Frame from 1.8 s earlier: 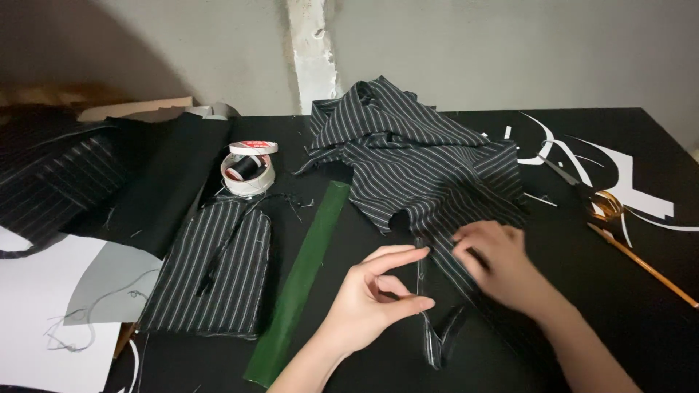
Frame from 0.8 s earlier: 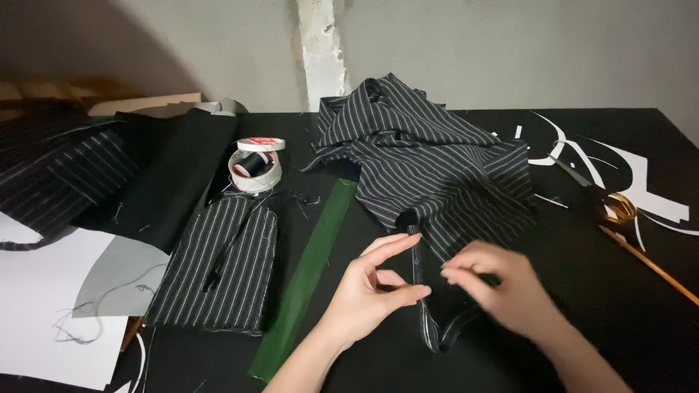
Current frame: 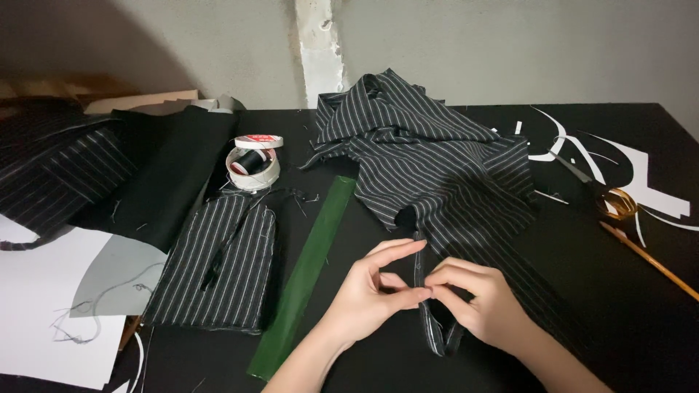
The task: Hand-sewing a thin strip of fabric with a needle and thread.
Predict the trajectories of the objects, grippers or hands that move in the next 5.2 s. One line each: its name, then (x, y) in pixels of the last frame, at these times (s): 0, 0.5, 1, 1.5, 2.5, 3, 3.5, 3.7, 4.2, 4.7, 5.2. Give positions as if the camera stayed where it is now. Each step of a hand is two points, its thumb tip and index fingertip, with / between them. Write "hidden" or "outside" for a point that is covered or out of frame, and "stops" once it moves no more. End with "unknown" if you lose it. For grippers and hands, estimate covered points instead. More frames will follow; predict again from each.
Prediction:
thin pinstriped fabric strip: (427, 317) (425, 324) (417, 321) (417, 321) (421, 324) (405, 306) (411, 300) (418, 303) (423, 292) (430, 289) (419, 297)
sewing needle with black thread: (426, 287) (419, 287) (413, 287) hidden hidden hidden hidden (421, 283) (427, 278) (434, 274) (441, 269)
left hand: (428, 297)/(426, 246) (427, 306)/(427, 264) (422, 304)/(419, 256) (419, 304)/(420, 256) (424, 308)/(422, 263) (401, 285)/(400, 242) (406, 274)/(402, 246) (413, 271)/(411, 262) (416, 264)/(416, 248) (425, 271)/(417, 248) (424, 274)/(423, 249)
right hand: (430, 286)/(427, 293) (425, 290)/(431, 303) (419, 293)/(418, 283) (420, 297)/(416, 279) (420, 292)/(412, 295) (656, 208)/(653, 220) (505, 237)/(499, 237) (434, 284)/(441, 290) (425, 292)/(439, 303) (423, 298)/(433, 307) (446, 275)/(449, 284)

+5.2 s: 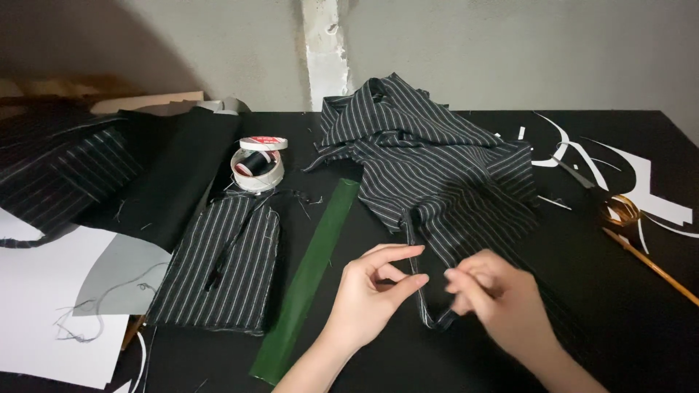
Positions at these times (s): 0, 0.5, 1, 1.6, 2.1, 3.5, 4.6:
thin pinstriped fabric strip: (422, 300) (424, 307) (424, 310) (421, 313) (434, 326) (437, 325) (435, 315)
sewing needle with black thread: (443, 273) (432, 271) (430, 273) (429, 276) hidden (446, 258) (434, 281)
left hand: (426, 277)/(425, 253) (429, 288)/(433, 259) (428, 289)/(434, 259) (426, 291)/(434, 261) (423, 300)/(443, 276) (441, 308)/(442, 265) (437, 298)/(435, 251)
right hand: (448, 279)/(451, 288) (454, 278)/(441, 275) (453, 283)/(438, 278) (448, 284)/(437, 277) (438, 292)/(435, 298) (456, 267)/(454, 271) (440, 282)/(435, 285)

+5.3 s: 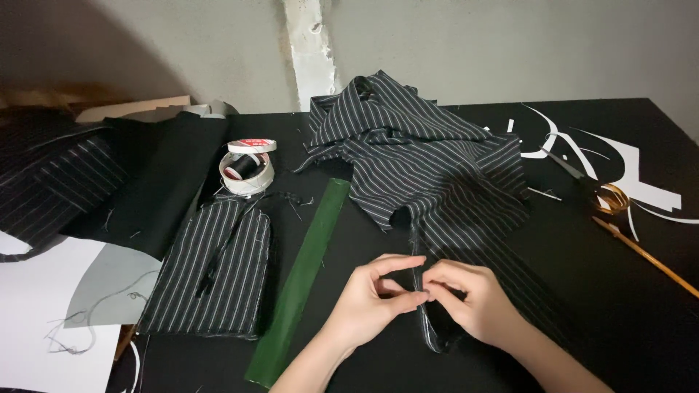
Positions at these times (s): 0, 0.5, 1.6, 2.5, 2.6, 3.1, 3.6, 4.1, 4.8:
right hand: (428, 286)/(427, 295) (423, 293)/(421, 297) (664, 214)/(659, 209) (449, 283)/(437, 280) (450, 282)/(437, 280) (447, 284)/(436, 283) (437, 290)/(432, 298) (424, 285)/(429, 291) (433, 291)/(428, 290)

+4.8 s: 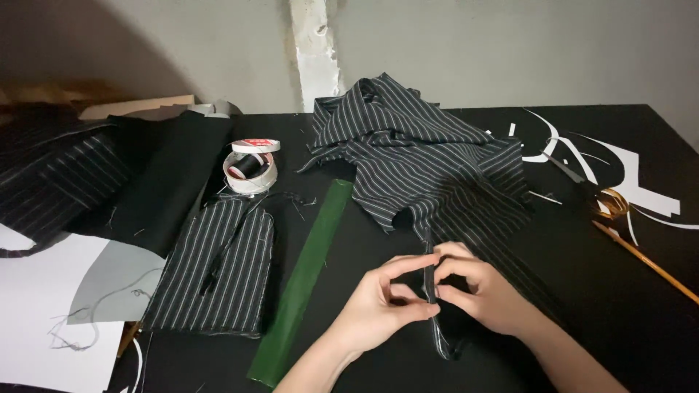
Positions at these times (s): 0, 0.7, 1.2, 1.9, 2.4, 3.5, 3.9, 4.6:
thin pinstriped fabric strip: (435, 324) (429, 322) (429, 315) (431, 316) (430, 316) (433, 329) (430, 325) (406, 309)
left hand: (437, 311)/(438, 259) (433, 306)/(436, 254) (429, 298)/(432, 261) (431, 298)/(432, 257) (430, 297)/(433, 267) (425, 300)/(431, 279) (423, 301)/(430, 278) (390, 279)/(399, 256)
right hand: (436, 292)/(431, 291) (534, 228)/(531, 224) (534, 220)/(535, 221) (437, 284)/(434, 291) (434, 287)/(433, 297) (424, 292)/(419, 294) (488, 256)/(483, 258) (604, 197)/(605, 208)

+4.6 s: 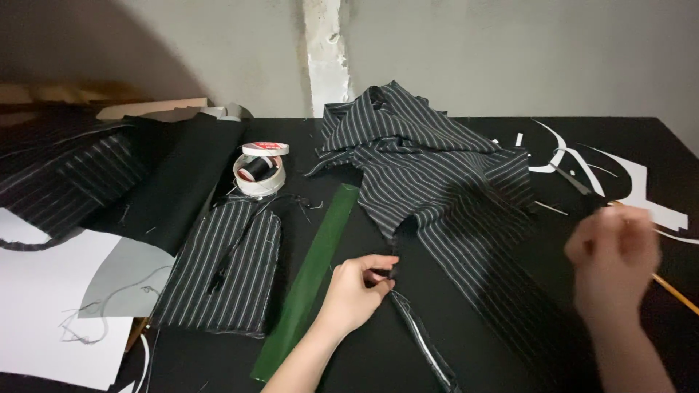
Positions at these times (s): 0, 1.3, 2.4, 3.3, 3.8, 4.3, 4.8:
thin pinstriped fabric strip: (406, 313) (423, 316) (426, 318) (434, 323) (438, 325) (434, 324) (442, 326)
sewing needle with black thread: hidden (441, 266) (424, 280) (424, 287) (417, 285) (424, 283) hidden
left hand: (391, 282)/(400, 261) (417, 281)/(415, 264) (420, 281)/(421, 264) (423, 291)/(436, 277) (421, 293)/(438, 272) (421, 289)/(432, 270) (442, 303)/(447, 282)
right hand: (605, 207)/(606, 218) (445, 278)/(450, 294) (432, 290)/(428, 288) (439, 292)/(435, 293) (435, 288)/(435, 289) (438, 294)/(445, 306) (446, 289)/(436, 282)

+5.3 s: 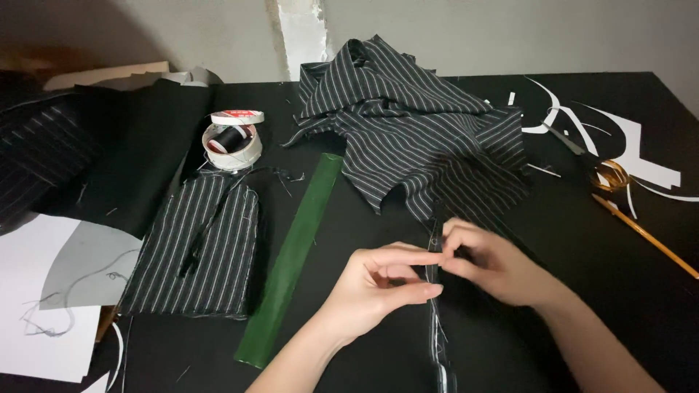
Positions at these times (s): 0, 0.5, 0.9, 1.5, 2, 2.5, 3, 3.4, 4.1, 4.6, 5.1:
thin pinstriped fabric strip: (435, 310) (423, 303) (418, 291) (426, 298) (418, 305) (421, 308) (417, 304) (409, 302) (412, 291) (414, 293) (420, 299)
left hand: (437, 295)/(444, 260) (426, 287)/(431, 252) (421, 270)/(423, 234) (425, 278)/(432, 241) (416, 280)/(422, 256) (421, 284)/(424, 257) (415, 280)/(420, 251) (407, 275)/(414, 249) (408, 264)/(412, 244) (409, 265)/(412, 242) (411, 266)/(421, 244)
right hand: (446, 261)/(451, 270) (534, 191)/(545, 192) (463, 237)/(467, 238) (436, 262)/(433, 274) (419, 273)/(424, 286) (421, 284)/(420, 268) (532, 210)/(532, 217) (625, 165)/(623, 178) (431, 260)/(428, 263) (431, 262)/(430, 269) (431, 266)/(432, 273)

